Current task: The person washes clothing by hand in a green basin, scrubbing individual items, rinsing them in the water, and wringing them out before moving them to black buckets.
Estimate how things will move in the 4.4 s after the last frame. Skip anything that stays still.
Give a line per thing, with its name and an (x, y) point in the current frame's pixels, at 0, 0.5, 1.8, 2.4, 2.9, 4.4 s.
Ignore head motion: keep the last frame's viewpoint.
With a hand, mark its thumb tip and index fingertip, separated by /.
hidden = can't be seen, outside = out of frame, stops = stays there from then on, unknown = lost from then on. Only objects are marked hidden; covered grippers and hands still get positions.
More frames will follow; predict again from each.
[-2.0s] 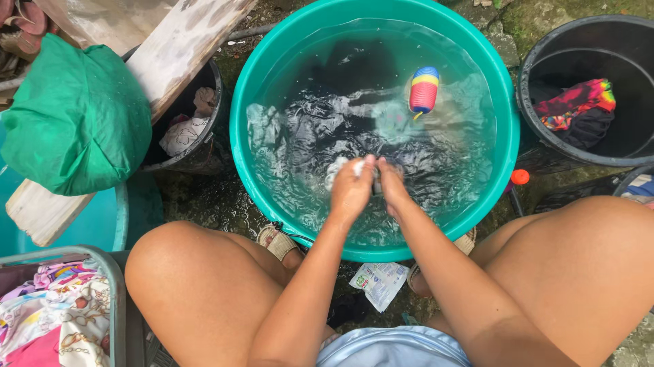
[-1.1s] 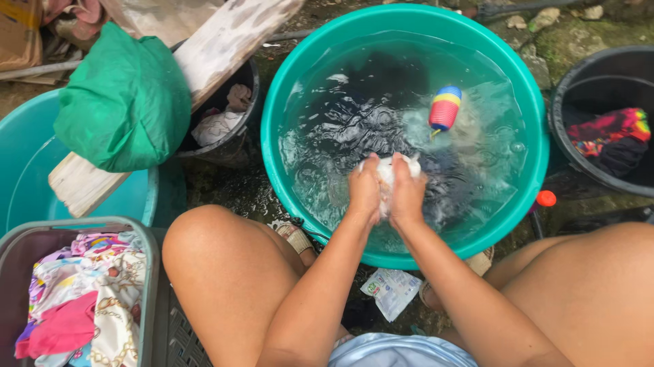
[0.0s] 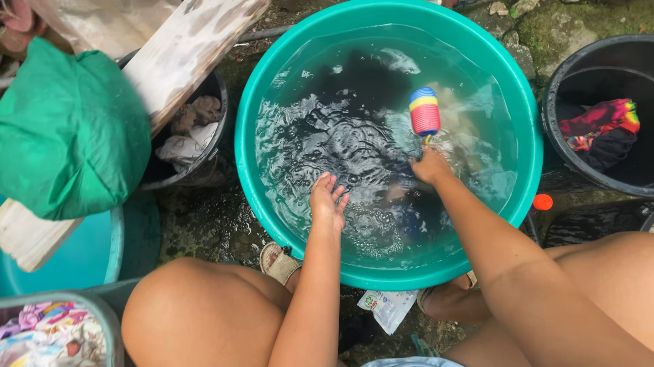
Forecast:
small light blue garment: (406, 136) (374, 199) (384, 212) (428, 204) (430, 207) outside
white garment with brown patches: (455, 127) (455, 127) (455, 127) (455, 127) (455, 127) (438, 138)
left hand: (326, 178)/(328, 172) (343, 181)/(359, 184) (365, 198)/(339, 188) (427, 215)/(418, 182) (417, 184)/(422, 193) (362, 215)/(357, 209)
right hand: (410, 160)/(424, 144) (355, 188)/(356, 197) (409, 201)/(416, 196) (436, 176)/(413, 183) (441, 176)/(423, 193) (422, 164)/(430, 166)

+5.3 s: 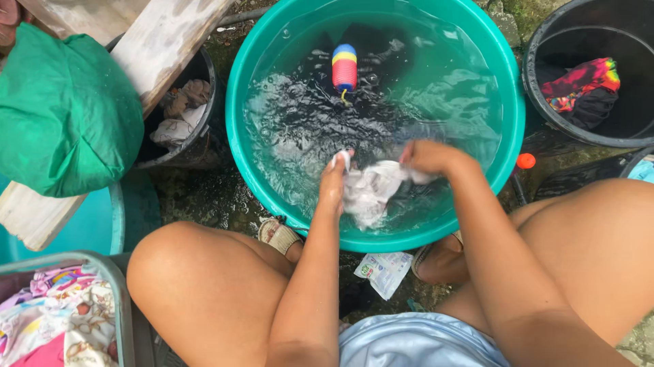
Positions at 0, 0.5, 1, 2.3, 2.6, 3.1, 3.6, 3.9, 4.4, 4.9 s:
white garment with brown patches: (373, 188) (355, 156) (377, 172) (371, 157) (372, 191) (409, 174) (392, 194) (349, 180) (394, 167) (382, 158)
left hand: (339, 156)/(350, 153) (321, 125)/(326, 119) (348, 155)/(332, 150) (379, 140)/(374, 143) (454, 187)/(448, 186) (412, 211)/(398, 189) (369, 166)/(364, 175) (297, 167)/(305, 177) (407, 159)/(407, 168) (370, 189)/(346, 148)
right hand: (399, 162)/(400, 163) (389, 116)/(383, 120) (378, 192)/(391, 145) (354, 150)/(344, 154) (342, 174)/(336, 177) (371, 176)/(372, 175) (344, 217)/(348, 207) (384, 181)/(382, 170) (380, 158)/(363, 165) (370, 162)/(363, 148)

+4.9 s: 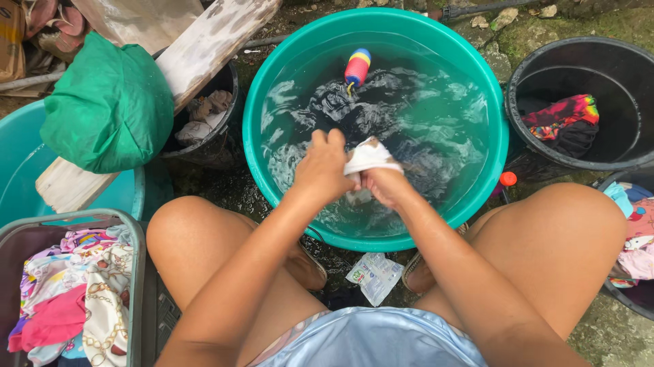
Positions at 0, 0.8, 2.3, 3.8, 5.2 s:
white garment with brown patches: (370, 159) (346, 166) (344, 169) (373, 130) (266, 110)
left hand: (356, 184)/(338, 146) (376, 187)/(377, 175) (344, 206)/(344, 182) (352, 146)/(349, 128) (253, 145)/(265, 139)
right hand: (362, 166)/(357, 154) (343, 185)/(336, 175) (360, 182)/(346, 165) (403, 110)/(407, 102) (270, 82)/(269, 91)

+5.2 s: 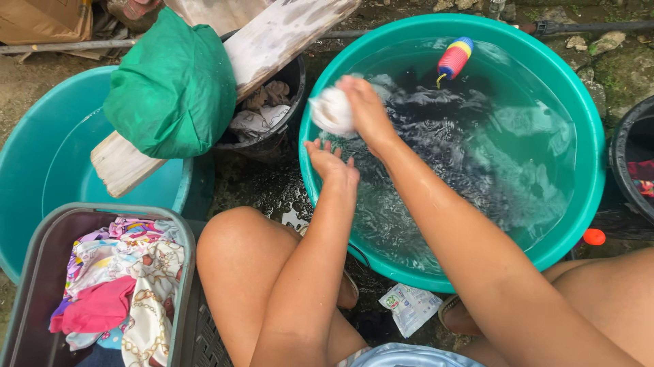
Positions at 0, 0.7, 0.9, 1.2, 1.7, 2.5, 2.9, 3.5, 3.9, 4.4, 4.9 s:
white garment with brown patches: (333, 111) (263, 112) stops
dark navy garment: hidden (412, 164) (396, 187) (413, 207) (427, 178) (395, 176) (388, 202) (400, 164) (421, 169) (402, 182) (409, 186)
left hand: (308, 143)/(320, 137) (362, 149)/(354, 148) (369, 160)/(358, 158) (399, 175)/(396, 183) (355, 165)/(362, 153) (389, 184)/(351, 171) (371, 178)/(374, 181) (418, 137)/(423, 138) (428, 153)/(428, 143) (348, 155)/(330, 150) (409, 216)/(401, 196)
right hand: (346, 82)/(340, 90) (387, 179)/(405, 157) (376, 213)/(391, 207) (417, 170)/(406, 184) (482, 165)/(510, 149) (393, 213)/(401, 196) (390, 208)/(403, 186) (438, 170)/(429, 169) (426, 175)/(410, 176) (472, 199)/(461, 185) (412, 226)/(423, 214)

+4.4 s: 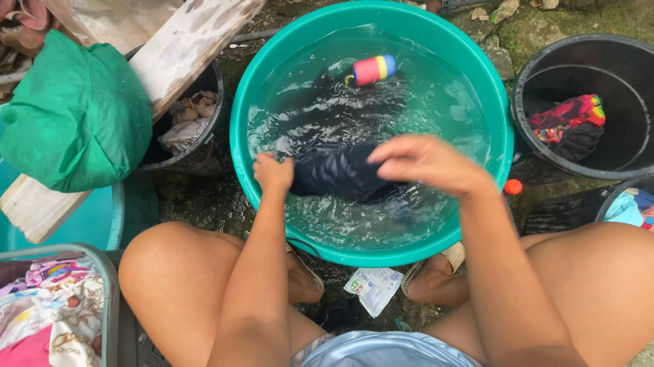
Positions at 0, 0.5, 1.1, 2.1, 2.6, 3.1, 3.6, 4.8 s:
dark navy garment: (337, 171) (354, 174) (356, 170) (362, 164) (389, 162) (373, 175) (394, 165) (564, 81)
left hand: (289, 155)/(271, 154) (358, 203)/(348, 186) (326, 141)/(321, 133) (383, 192)/(340, 139) (392, 179)/(392, 143) (342, 136)/(363, 130) (376, 140)/(390, 151) (352, 235)/(348, 215)
right hand: (388, 173)/(379, 163) (363, 212)/(372, 199) (416, 115)/(426, 122) (355, 111)/(349, 134) (402, 148)/(392, 162) (392, 138)/(367, 147) (406, 126)/(389, 123) (377, 174)/(371, 171)

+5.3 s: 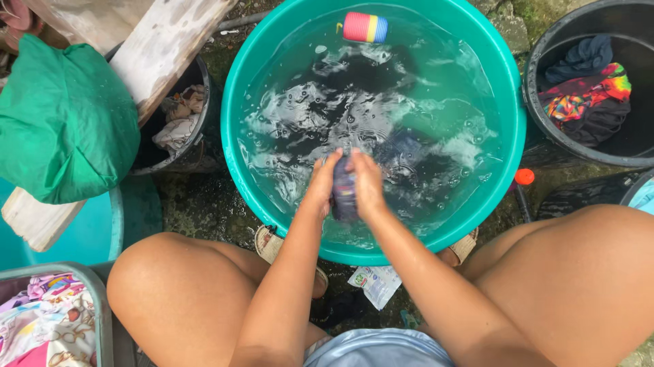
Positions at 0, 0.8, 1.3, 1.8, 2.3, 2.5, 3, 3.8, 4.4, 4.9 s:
purple garment with colorful dots: (344, 189) (336, 171) (346, 158) (344, 187) (366, 178) (367, 176) (373, 167) (373, 187) (629, 162) outside
left hand: (333, 155)/(339, 159) (300, 169)/(296, 157) (307, 155)/(318, 153) (315, 204)/(315, 198) (329, 164)/(322, 166) (371, 185)/(365, 165) (367, 184)/(360, 162) (366, 159)/(374, 166) (450, 182)/(448, 170) (407, 194)/(400, 182)
right hand: (352, 151)/(342, 159) (361, 168)/(375, 162) (379, 167)/(375, 159) (374, 202)/(364, 189) (402, 146)/(393, 138) (361, 164)/(352, 156) (397, 150)/(389, 142) (388, 144)/(376, 166) (628, 206)/(604, 165) (424, 180)/(427, 174)

